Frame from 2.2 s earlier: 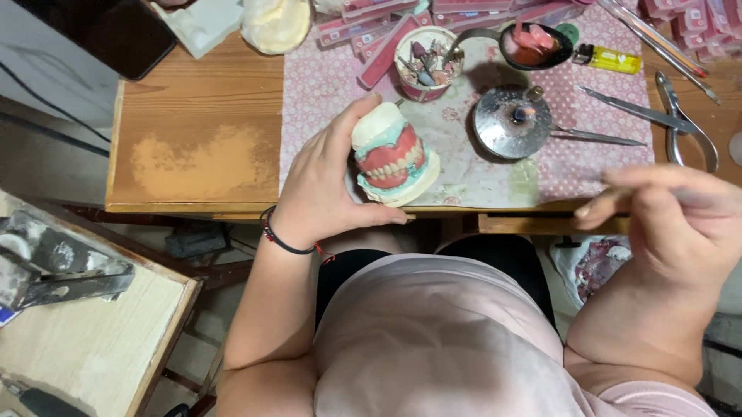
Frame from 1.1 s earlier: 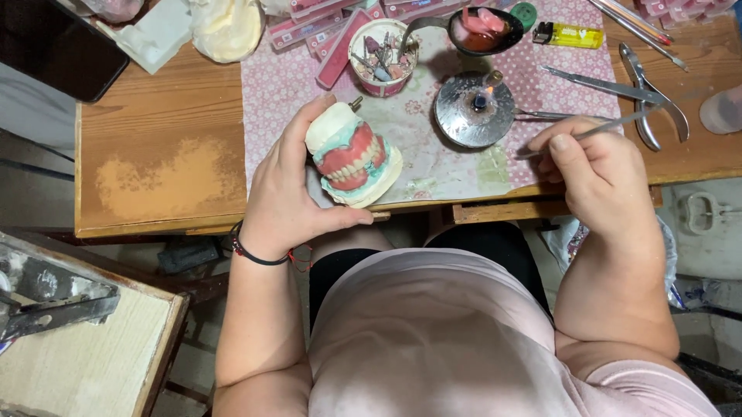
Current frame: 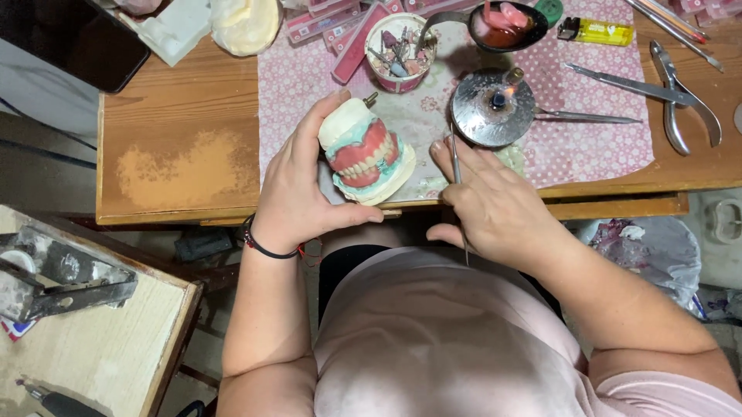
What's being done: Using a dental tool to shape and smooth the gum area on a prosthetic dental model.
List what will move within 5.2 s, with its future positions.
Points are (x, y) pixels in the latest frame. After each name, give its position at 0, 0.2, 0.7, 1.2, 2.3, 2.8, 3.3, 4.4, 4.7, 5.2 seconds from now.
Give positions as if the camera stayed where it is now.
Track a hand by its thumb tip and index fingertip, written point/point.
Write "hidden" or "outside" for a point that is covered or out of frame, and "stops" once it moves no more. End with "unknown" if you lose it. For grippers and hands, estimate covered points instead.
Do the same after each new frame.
dental model with pink wax gums and teeth: (365, 155) (367, 155) (381, 151) (371, 156) (377, 156) stops
long double-ended metal wax carving tool: (459, 195) (467, 192) (581, 225) (675, 253) (573, 123) (529, 101) (530, 98) (528, 90) (526, 80) (517, 103)
left hand: (383, 220)/(339, 99) (386, 218)/(345, 98) (393, 214)/(350, 95) (387, 221)/(342, 103) (397, 218)/(350, 102) stops
right hand: (425, 236)/(453, 199) (437, 223)/(466, 198) (657, 227)/(709, 225) (636, 225)/(711, 230) (510, 133)/(506, 124) (450, 124)/(468, 113) (445, 122)/(465, 114) (442, 125)/(460, 114) (444, 127)/(464, 114) (432, 130)/(456, 122)

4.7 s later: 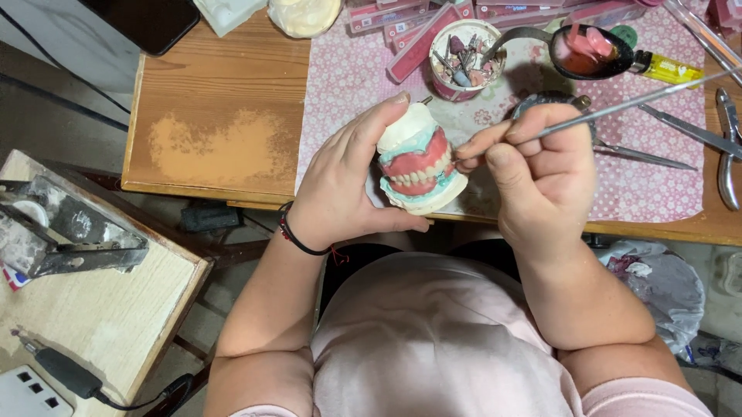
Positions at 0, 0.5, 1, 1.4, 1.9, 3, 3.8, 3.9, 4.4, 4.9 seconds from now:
long double-ended metal wax carving tool: (599, 114) (585, 137) (574, 158) (566, 165) (562, 174) (556, 182) (566, 166) (570, 167) (594, 168) outside
right hand: (499, 148)/(521, 137) (486, 150)/(511, 145) (481, 163)/(507, 159) (473, 160)/(500, 161) (470, 167)/(495, 170) (465, 169)/(482, 174) (468, 168)/(488, 168) (471, 167)/(493, 167) (502, 163)/(529, 164) (677, 17)/(708, 18)

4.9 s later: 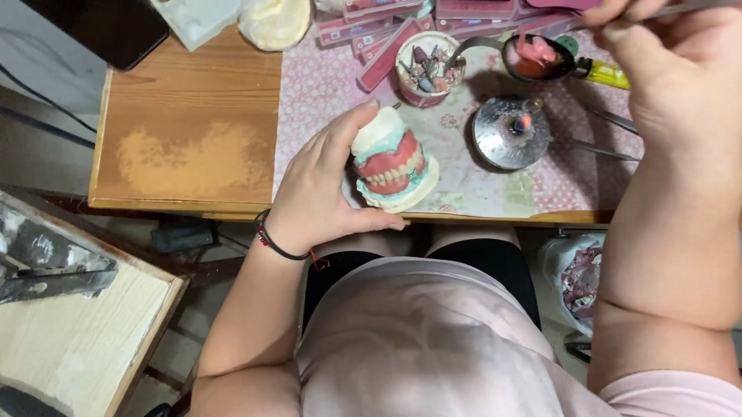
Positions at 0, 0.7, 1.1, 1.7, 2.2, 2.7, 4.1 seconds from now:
dental model with pink wax gums and teeth: (392, 161) (392, 162) (393, 163) (396, 163) (355, 176) stops
long double-ended metal wax carving tool: (670, 10) (680, 20) (586, 174) (531, 193) (470, 227) (467, 231) (461, 219)
left hand: (405, 226)/(372, 110) (404, 226)/(370, 110) (402, 229)/(370, 108) (407, 202)/(378, 108) (381, 214)/(330, 132) (378, 216)/(330, 132) (380, 211)/(332, 130)
right hand: (610, 28)/(633, 28) (649, 26)/(627, 20) (522, 162)/(543, 161) (474, 183)/(500, 179) (417, 209)/(442, 206) (409, 211)/(435, 211) (405, 210)/(430, 205)

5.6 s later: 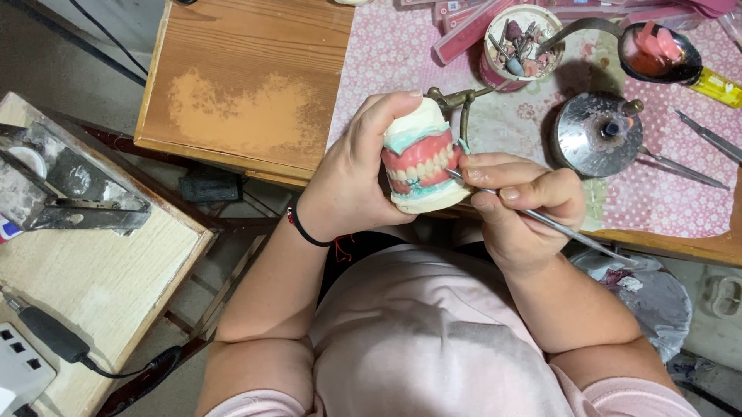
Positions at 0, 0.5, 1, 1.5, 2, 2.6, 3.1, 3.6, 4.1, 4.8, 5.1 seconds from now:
dental model with pink wax gums and teeth: (421, 156) (421, 156) (421, 156) (421, 156) (420, 156) (420, 158) (438, 154) (468, 154) (467, 152) stops
long double-ended metal wax carving tool: (538, 217) (539, 216) (539, 223) (526, 246) (518, 240) (520, 237) (624, 225) outside outside (587, 225) (580, 225)
left hand: (438, 196)/(412, 102) (439, 196)/(413, 101) (440, 197)/(412, 101) (440, 199)/(413, 100) (438, 201)/(413, 102) (439, 200)/(414, 102) (438, 197)/(433, 96) (472, 189)/(468, 97) (475, 193)/(464, 97) (477, 218)/(465, 92) (476, 217)/(464, 93)
right hand: (481, 204)/(513, 201) (483, 203)/(514, 202) (482, 207)/(511, 204) (464, 211)/(501, 218) (463, 211)/(498, 216) (466, 212)/(499, 218) (578, 195)/(625, 199) outside outside/(740, 44) (534, 188)/(568, 199) (524, 190)/(564, 201)

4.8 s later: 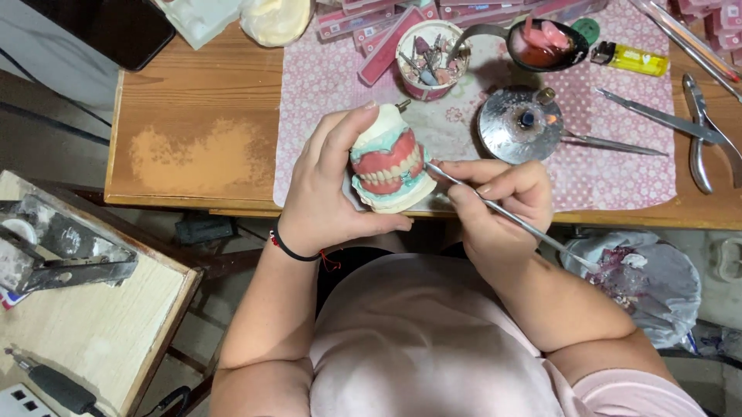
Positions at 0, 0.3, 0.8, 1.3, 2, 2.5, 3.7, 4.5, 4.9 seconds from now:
dental model with pink wax gums and teeth: (390, 161) (389, 160) (388, 161) (387, 162) (386, 161) (385, 162) (392, 161) (414, 154) (412, 153)
long double-ended metal wax carving tool: (511, 215) (505, 216) (503, 219) (495, 228) (486, 227) (491, 228) (690, 10) (723, 6) (726, 12)
left hand: (414, 224)/(374, 111) (415, 222)/(374, 113) (417, 224)/(376, 114) (416, 225)/(376, 115) (414, 225)/(376, 114) (413, 227)/(376, 115) (396, 211)/(368, 104) (423, 221)/(376, 110) (423, 221)/(376, 110)
right hand: (459, 187)/(490, 194) (450, 191)/(487, 196) (453, 199)/(487, 199) (444, 206)/(478, 209) (443, 208)/(477, 212) (448, 207)/(484, 211) (616, 31)/(661, 25) (659, 6)/(662, 12) (660, 2)/(692, 6)

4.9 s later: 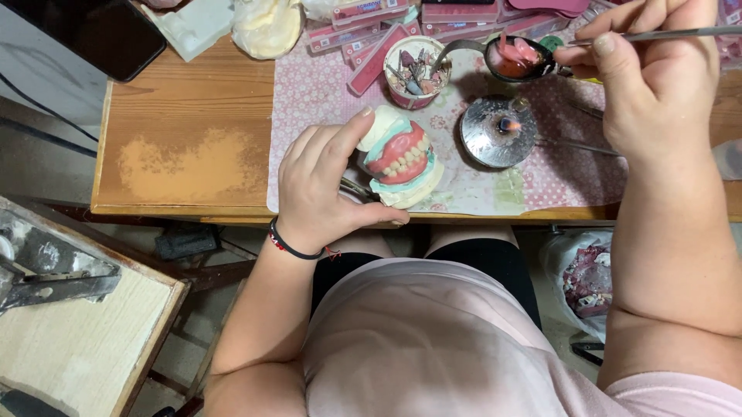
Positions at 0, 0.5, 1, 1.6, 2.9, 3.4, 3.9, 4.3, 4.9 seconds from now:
dental model with pink wax gums and teeth: (400, 158) (400, 157) (390, 160) (390, 158) stops
long double-ended metal wax carving tool: (659, 35) (683, 59) (492, 200) (499, 204) (494, 209) (491, 215) (482, 227) (487, 224) (488, 225)
left hand: (411, 220)/(367, 118) (410, 221)/(366, 118) (408, 217)/(351, 130) (403, 212)/(355, 129) (397, 210)/(355, 124) (399, 211)/(355, 125) stops
right hand: (607, 26)/(632, 29) (636, 49)/(673, 60) (460, 188)/(491, 187) (455, 188)/(486, 189) (451, 193)/(485, 194) (447, 192)/(479, 197) (434, 196)/(464, 204) (441, 201)/(473, 204) (440, 200)/(470, 203)

